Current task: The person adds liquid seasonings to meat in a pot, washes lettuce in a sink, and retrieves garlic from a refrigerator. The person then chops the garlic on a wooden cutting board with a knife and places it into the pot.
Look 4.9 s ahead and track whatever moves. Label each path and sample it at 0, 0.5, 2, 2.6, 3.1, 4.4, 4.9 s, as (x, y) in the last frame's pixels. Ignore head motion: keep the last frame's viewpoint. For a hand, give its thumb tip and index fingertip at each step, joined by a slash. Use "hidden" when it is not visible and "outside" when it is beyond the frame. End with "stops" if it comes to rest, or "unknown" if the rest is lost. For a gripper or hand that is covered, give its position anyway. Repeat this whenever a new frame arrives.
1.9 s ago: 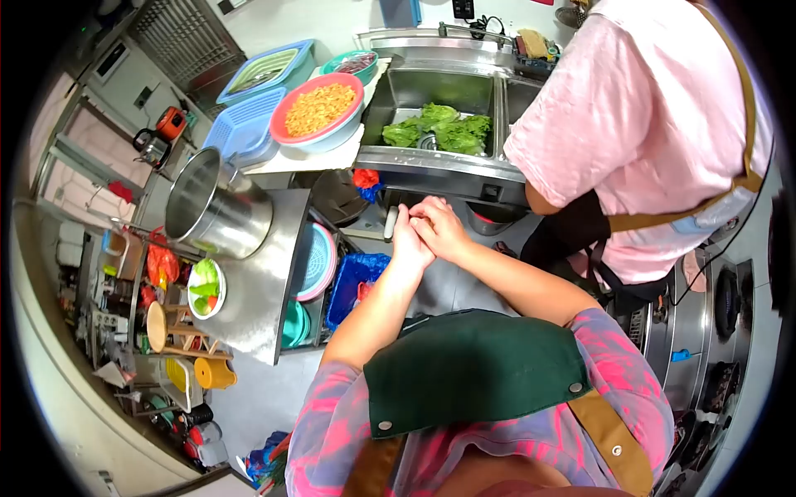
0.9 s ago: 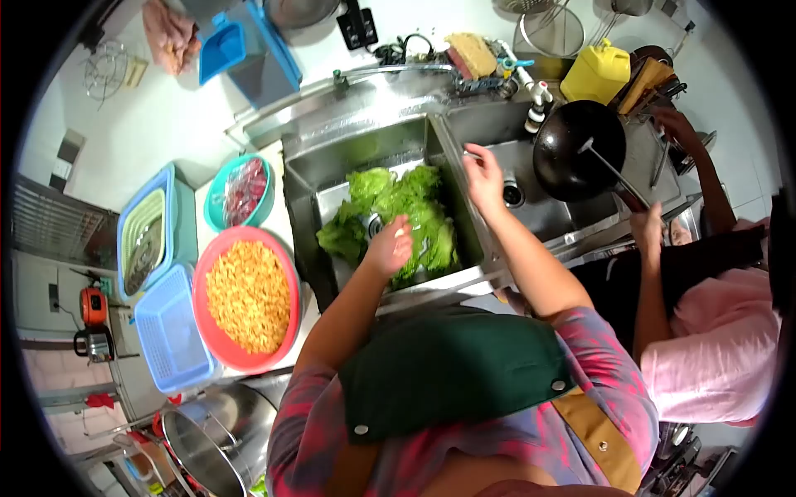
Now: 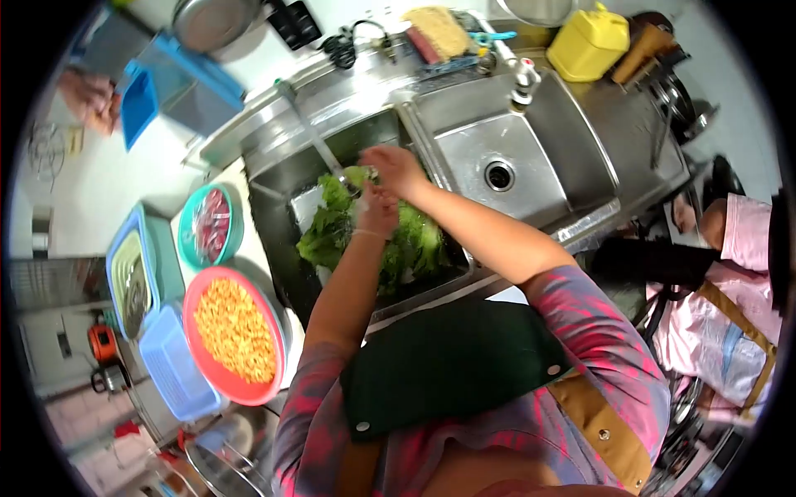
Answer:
round wooden cutting board: (647, 27) (647, 27) (647, 27) (647, 27) (647, 27) hidden (734, 153)
left hand: (368, 185)/(378, 181) (360, 208)/(369, 205) (381, 261)/(383, 263) (476, 195)/(479, 205) (595, 104)/(589, 105) (671, 19)/(660, 2) (731, 221)/(727, 213)
right hand: (363, 169)/(365, 167) (367, 215)/(368, 217) (587, 192)/(586, 182) (668, 157)/(666, 153) (707, 58)/(704, 55) unknown

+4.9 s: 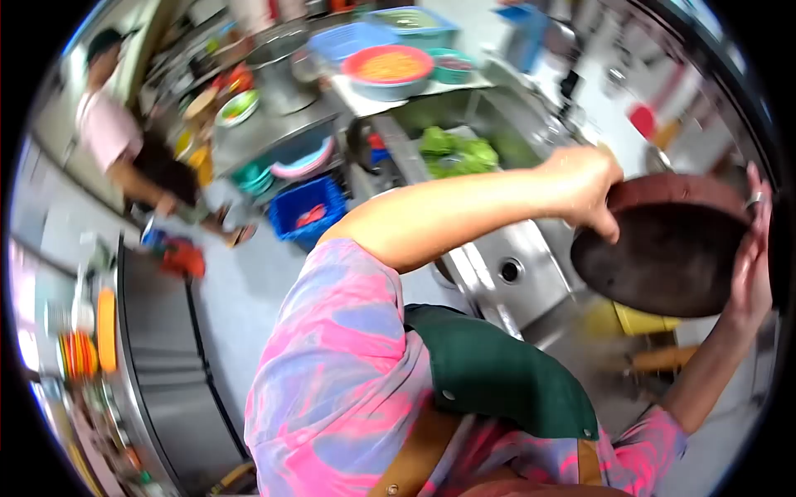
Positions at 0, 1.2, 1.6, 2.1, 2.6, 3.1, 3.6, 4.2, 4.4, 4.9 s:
round wooden cutting board: (664, 246) (231, 131) (241, 146) (239, 138) (208, 116) (225, 146) (242, 151) (243, 145) (241, 142) (240, 138)
left hand: (608, 237)/(603, 196) (199, 160)/(193, 152) (216, 181)/(214, 173) (213, 173)/(214, 169) (187, 130)/(202, 132) (194, 170)/(196, 178) (208, 144)/(210, 149) (233, 122)/(232, 127) (233, 118)/(232, 124) (240, 115)/(238, 119)
right hand: (766, 208)/(761, 181) (227, 99)/(226, 100) (264, 135)/(257, 140) (247, 111)/(246, 117) (208, 106)/(212, 108) (235, 151)/(237, 151) (261, 170)/(267, 165) (262, 160)/(267, 156) (260, 156)/(262, 152) (264, 169)/(264, 162)

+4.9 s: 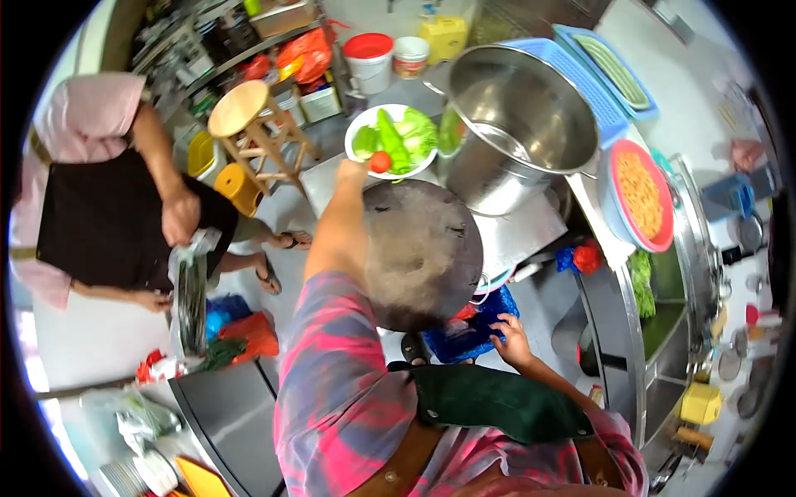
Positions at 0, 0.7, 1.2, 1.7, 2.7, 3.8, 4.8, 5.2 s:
peeled garlic cloves: hidden hidden (486, 323) (621, 368) (671, 394) hidden (645, 388) (569, 413)
dark kitchen knife: hidden hidden hidden hidden (706, 457) (681, 384) (678, 430) (671, 404)
left hand: (370, 163)/(358, 167) (354, 165)/(354, 176) (486, 302)/(492, 308) (631, 356)/(634, 361) (678, 386)/(677, 391) (703, 364)/(697, 360) (650, 375)/(652, 381) (577, 402)/(577, 405)
right hand: (493, 338)/(495, 327) (506, 348)/(507, 339) (534, 380)/(535, 373) (592, 447)/(595, 445) (688, 460)/(688, 459) (677, 383)/(674, 381) (666, 425)/(667, 421) (665, 390)/(662, 396)

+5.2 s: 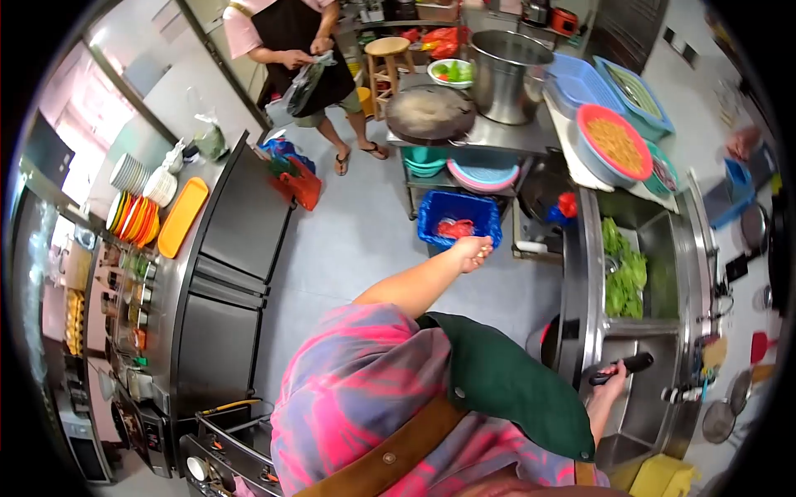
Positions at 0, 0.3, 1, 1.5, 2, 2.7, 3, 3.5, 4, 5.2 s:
peeled garlic cloves: (481, 252) (420, 206) (430, 119) stops
dark kitchen knife: (626, 368) (568, 246) (465, 98) (438, 91) (432, 96) (431, 97) (430, 97) (430, 97) (425, 96) (419, 104)
left hand: (492, 239)/(491, 244) (420, 197)/(423, 198) (433, 120)/(431, 121) (429, 117)/(428, 114) (428, 117)/(428, 117) (428, 118)/(428, 118) (428, 119)/(427, 118) (422, 119)/(424, 114) (422, 118)/(420, 118) (418, 122)/(418, 122)
right hand: (622, 359)/(616, 367) (563, 278)/(577, 271) (477, 124)/(482, 121) (448, 117)/(455, 116) (442, 123)/(449, 123) (442, 124)/(447, 123) (440, 124)/(446, 123) stops

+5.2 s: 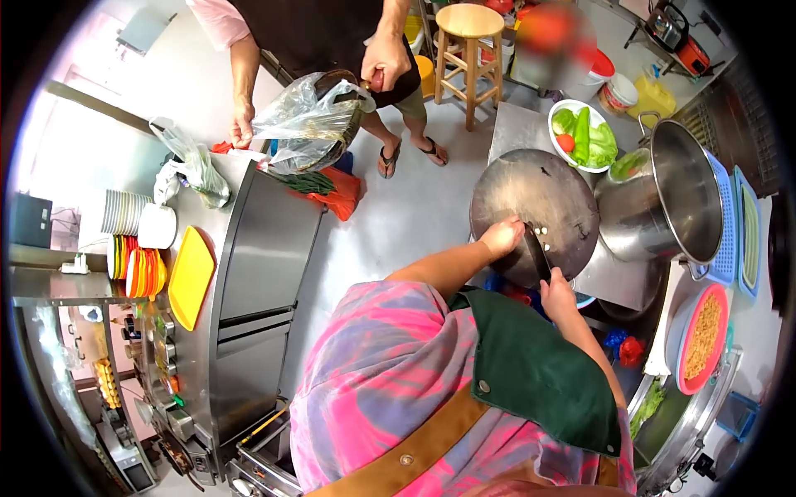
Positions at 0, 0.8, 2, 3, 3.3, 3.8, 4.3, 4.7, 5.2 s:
peeled garlic cloves: (537, 234) (529, 224) (537, 232) (521, 228) (523, 226) (526, 230) (523, 224) (528, 226) (534, 227)

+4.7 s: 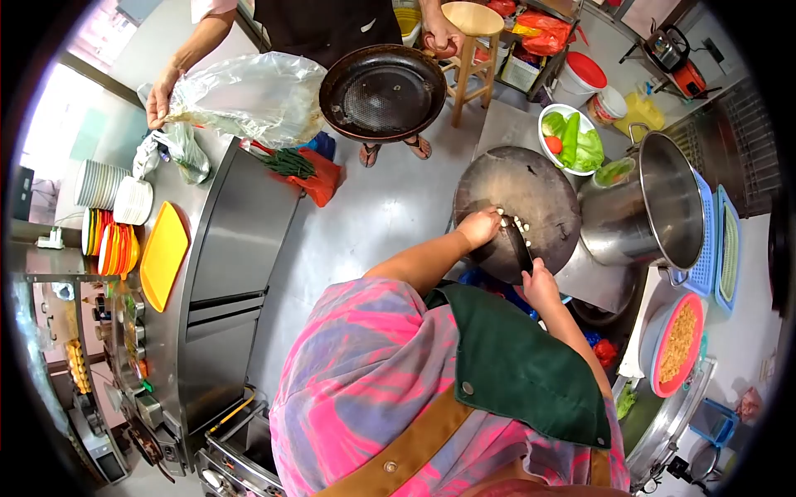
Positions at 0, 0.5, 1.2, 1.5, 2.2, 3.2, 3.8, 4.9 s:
left hand: (499, 227)/(495, 226) (495, 227)/(494, 225) (496, 229)/(495, 224) (494, 232)/(491, 231) (494, 230)/(491, 230) (496, 224)/(500, 216) (490, 223)/(491, 220) (468, 215)/(474, 207)

